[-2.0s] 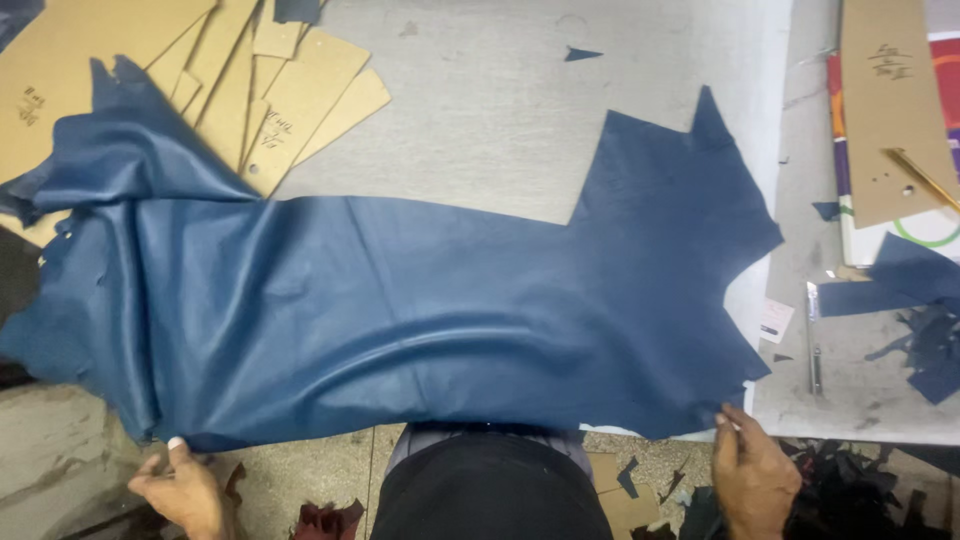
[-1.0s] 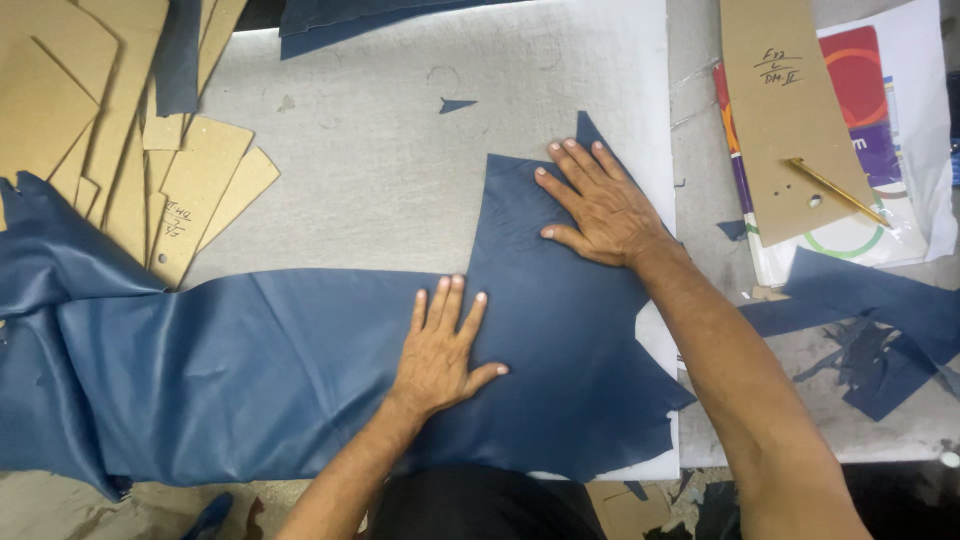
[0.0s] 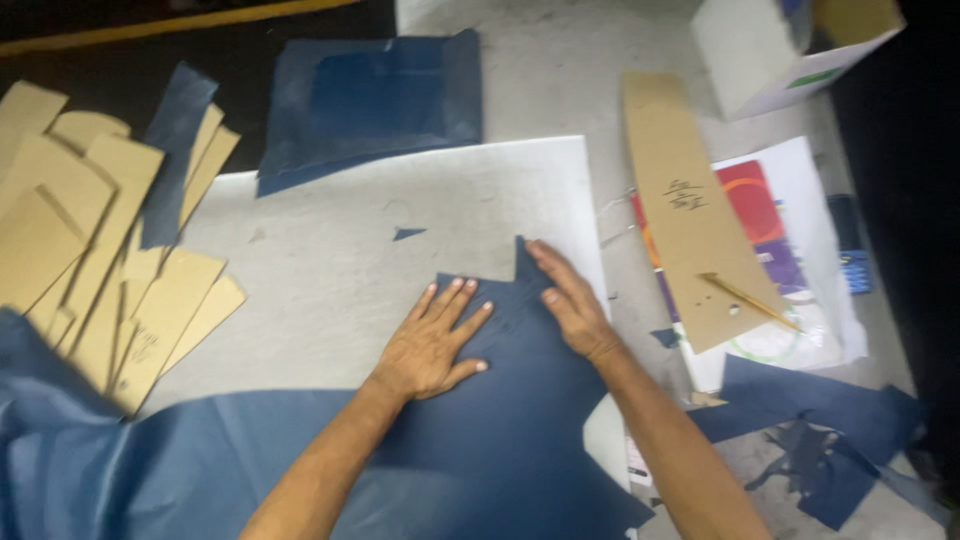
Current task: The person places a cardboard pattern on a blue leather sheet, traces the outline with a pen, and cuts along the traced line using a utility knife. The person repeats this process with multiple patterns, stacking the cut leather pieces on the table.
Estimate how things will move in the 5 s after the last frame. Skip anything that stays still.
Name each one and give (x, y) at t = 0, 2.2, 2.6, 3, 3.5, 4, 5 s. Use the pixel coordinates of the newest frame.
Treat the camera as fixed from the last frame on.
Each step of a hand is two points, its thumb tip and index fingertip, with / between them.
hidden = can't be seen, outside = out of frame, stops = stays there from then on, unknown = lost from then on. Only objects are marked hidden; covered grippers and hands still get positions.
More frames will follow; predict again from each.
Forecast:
large blue leather sheet: (278, 465) (278, 465) (278, 465) (278, 465) (281, 500) (296, 487) (285, 466)
long curved cardboard pattern: (686, 206) (686, 206) (686, 206) (698, 214) (692, 292) (620, 375) outside
left hand: (494, 362)/(493, 297) (342, 507)/(298, 450) (342, 506)/(299, 450) (345, 505)/(301, 449) (345, 510)/(298, 451) outside/(271, 513) outside/(293, 508)

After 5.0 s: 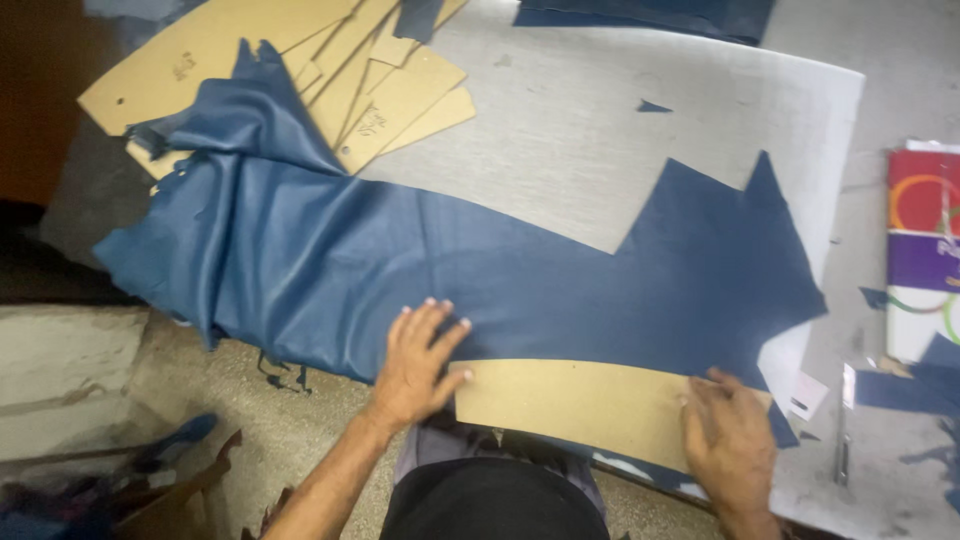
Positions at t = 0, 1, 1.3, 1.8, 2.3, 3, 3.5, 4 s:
large blue leather sheet: (458, 278) (416, 217) (432, 242) (443, 239) stops
long curved cardboard pattern: (607, 405) (563, 334) (563, 334) (585, 308) (568, 338) stops
left hand: (463, 367)/(456, 315) (246, 167)/(227, 168) (283, 176)/(269, 161) (432, 316)/(438, 286) (432, 357)/(429, 327) (436, 358)/(432, 327) (432, 358)/(429, 326) (427, 357)/(424, 328)
right hand: (687, 401)/(700, 380) (780, 179)/(799, 178) (765, 296)/(780, 277) (684, 391)/(688, 369) (683, 399)/(683, 377) (691, 406)/(692, 387) (694, 405)/(701, 384) (702, 396)/(697, 378)

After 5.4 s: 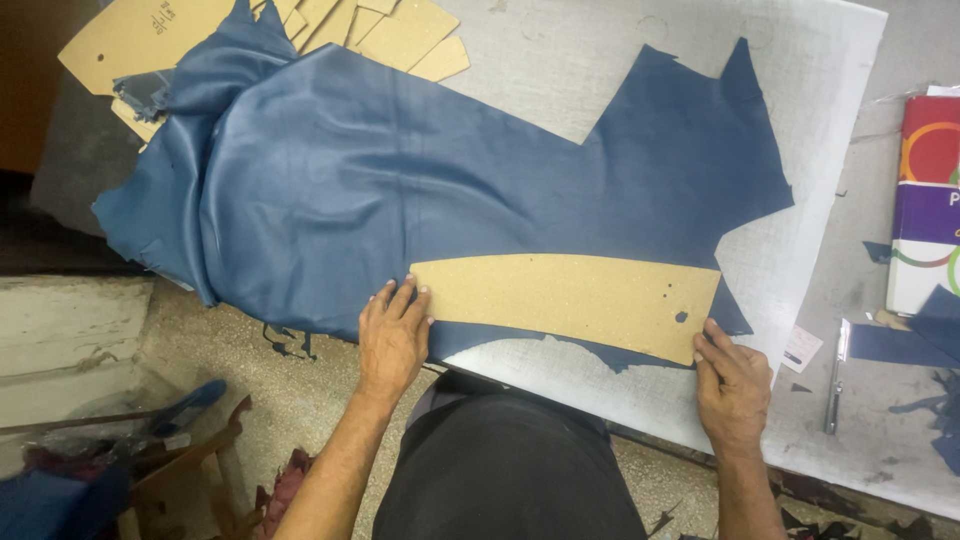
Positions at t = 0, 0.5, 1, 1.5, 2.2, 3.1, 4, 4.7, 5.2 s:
metal utility knife: (837, 381) (837, 381) (837, 381) (661, 328) (433, 260) (753, 297) (686, 432) (530, 375) (426, 302)
left hand: (427, 318)/(423, 288) (422, 317)/(420, 288) (408, 310)/(397, 277) (532, 399)/(533, 355) (533, 369)/(530, 316) (506, 364)/(509, 317) (625, 349)/(670, 321) (487, 277)/(496, 272) (527, 271)/(514, 243)
right hand: (695, 354)/(695, 337) (690, 355)/(691, 336) (737, 357)/(747, 336) (826, 333)/(835, 314) (482, 284)/(448, 255) (787, 330)/(759, 299) (677, 438)/(693, 412) (537, 390)/(543, 364) (438, 315)/(448, 291)

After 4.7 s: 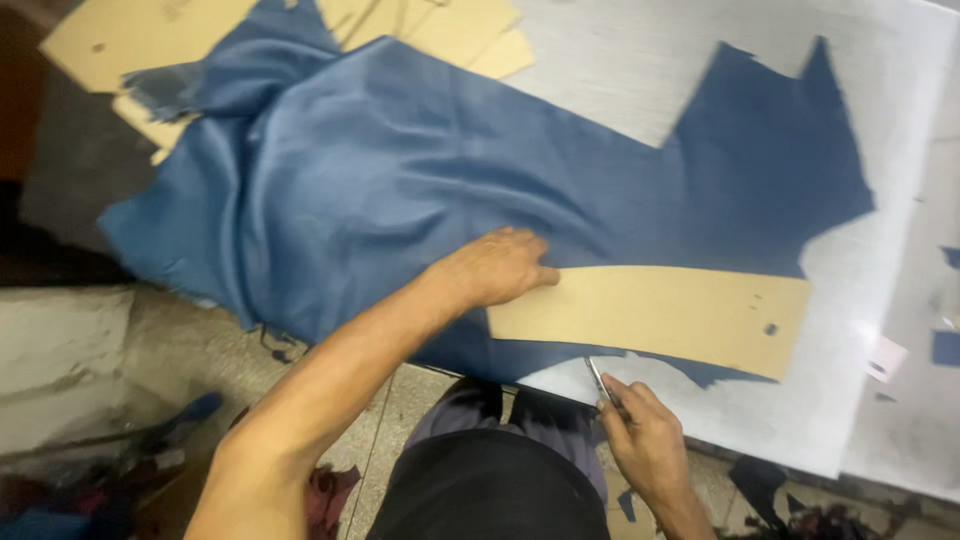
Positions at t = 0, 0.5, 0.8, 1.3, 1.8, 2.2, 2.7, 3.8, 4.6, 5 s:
large blue leather sheet: (502, 210) (502, 210) (502, 210) (502, 210) (502, 210) (502, 210) (502, 210) (502, 210) (502, 210) (494, 191)
long curved cardboard pattern: (648, 309) (648, 309) (648, 309) (648, 309) (648, 309) (648, 309) (648, 309) (651, 192) (612, 51) (612, 51)
metal utility knife: (605, 390) (495, 316) (492, 323) (506, 329) (512, 379) (531, 352) (640, 362) (735, 339) (669, 242) (825, 103)
curved blue leather strip: hidden hidden hidden hidden hidden hidden hidden (641, 298) (629, 290) outside
left hand: (546, 286)/(549, 279) (581, 277)/(558, 246) (569, 288)/(573, 282) (559, 287)/(582, 288) (552, 289)/(573, 290) (528, 320)/(575, 282) (497, 308)/(550, 283) (505, 201)/(505, 188) (412, 277)/(387, 234) (314, 314)/(242, 311)
right hand: (603, 403)/(606, 374) (494, 328)/(501, 300) (490, 320)/(498, 299) (513, 339)/(510, 315) (512, 386)/(516, 358) (548, 376)/(524, 337) (685, 376)/(644, 350) (712, 341)/(733, 345) (637, 251)/(655, 267) (789, 127)/(790, 126)

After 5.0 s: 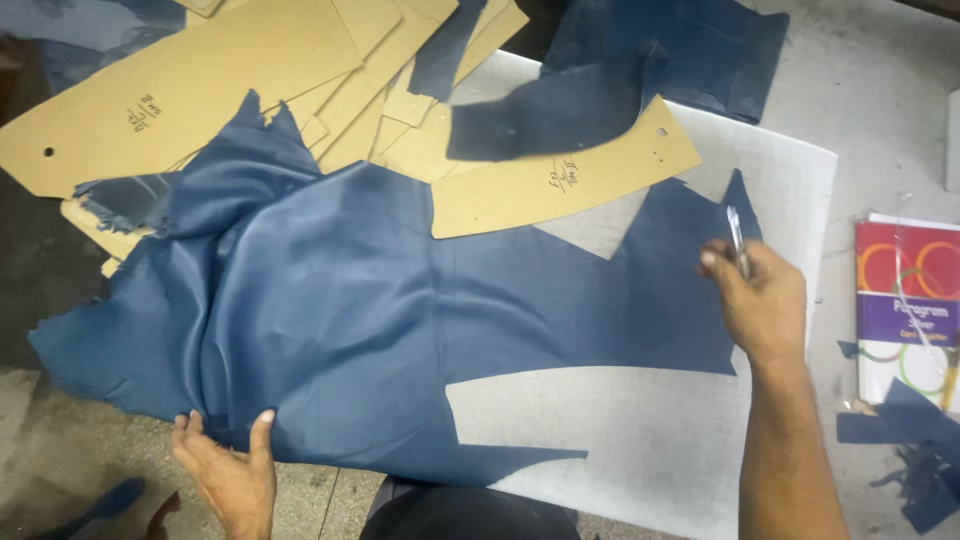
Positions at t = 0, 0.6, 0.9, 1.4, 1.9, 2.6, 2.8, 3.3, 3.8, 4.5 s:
large blue leather sheet: (458, 293) (431, 341) (439, 352) (496, 368) (479, 354) stops
long curved cardboard pattern: (564, 180) (564, 180) (564, 180) (564, 180) (564, 180) (630, 219) (621, 439) (585, 405) (563, 427) (572, 400)
metal utility knife: (738, 245) (731, 397) (715, 434) (708, 478) (727, 481) (689, 521) (721, 534) (725, 423) (683, 444) (696, 401)
left hand: (269, 414)/(189, 417) (193, 441)/(172, 440) (262, 412)/(223, 396) (665, 423)/(651, 357) (587, 298)/(602, 265) (508, 314)/(498, 256) (467, 462)/(497, 396) (459, 425)/(470, 369) (437, 417)/(426, 380) (441, 414)/(432, 377)
right hand: (711, 258)/(712, 252) (714, 411)/(719, 423) (697, 441)/(705, 466) (684, 474)/(691, 497) (709, 467)/(718, 475) (669, 511)/(666, 520) (740, 516)/(711, 483) (691, 426)/(700, 407) (662, 457)/(664, 445) (678, 412)/(696, 411)

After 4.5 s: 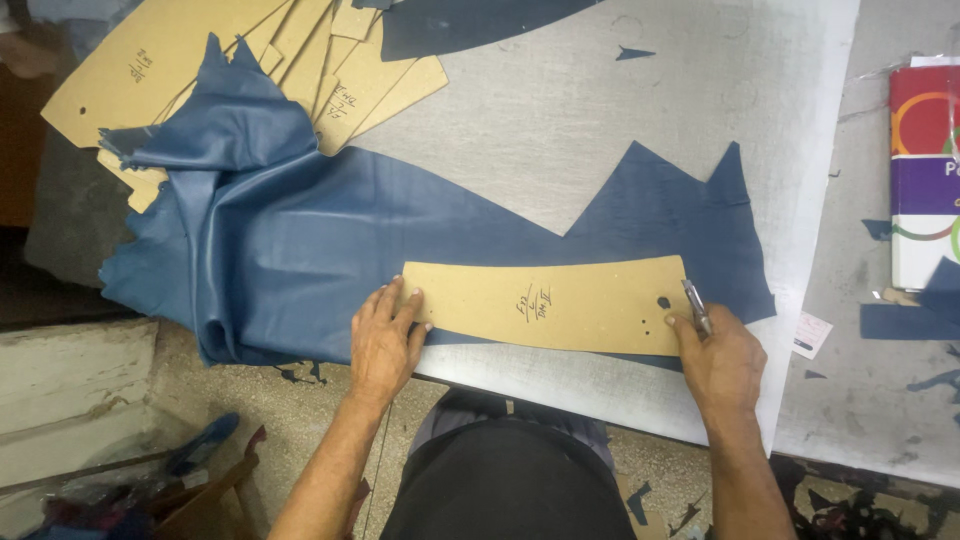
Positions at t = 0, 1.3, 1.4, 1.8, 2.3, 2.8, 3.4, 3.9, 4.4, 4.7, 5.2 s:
long curved cardboard pattern: (543, 305) (431, 305) (473, 323) (507, 309) (520, 324) (518, 305) (513, 308) (514, 308) (511, 306) (516, 307) (496, 304)
metal utility knife: (698, 309) (644, 410) (692, 401) (638, 383) (658, 374) (648, 372) (633, 375) (629, 371) (636, 383) (529, 471) (497, 508)
left hand: (425, 327)/(414, 293) (373, 292)/(393, 262) (452, 289)/(475, 267) (405, 335)/(389, 308) (418, 378)/(390, 352) (421, 351)/(397, 326) (415, 353)/(394, 330) (422, 347)/(390, 326) (422, 347)/(390, 297) stops
right hand: (675, 320)/(700, 321) (619, 402)/(609, 393) (660, 386)/(655, 375) (638, 383)/(644, 360) (659, 376)/(659, 352) (643, 364)/(652, 348) (636, 369)/(644, 349) (633, 368)/(642, 348) (626, 372)/(632, 356) (550, 434)/(546, 413) (496, 479)/(480, 466)

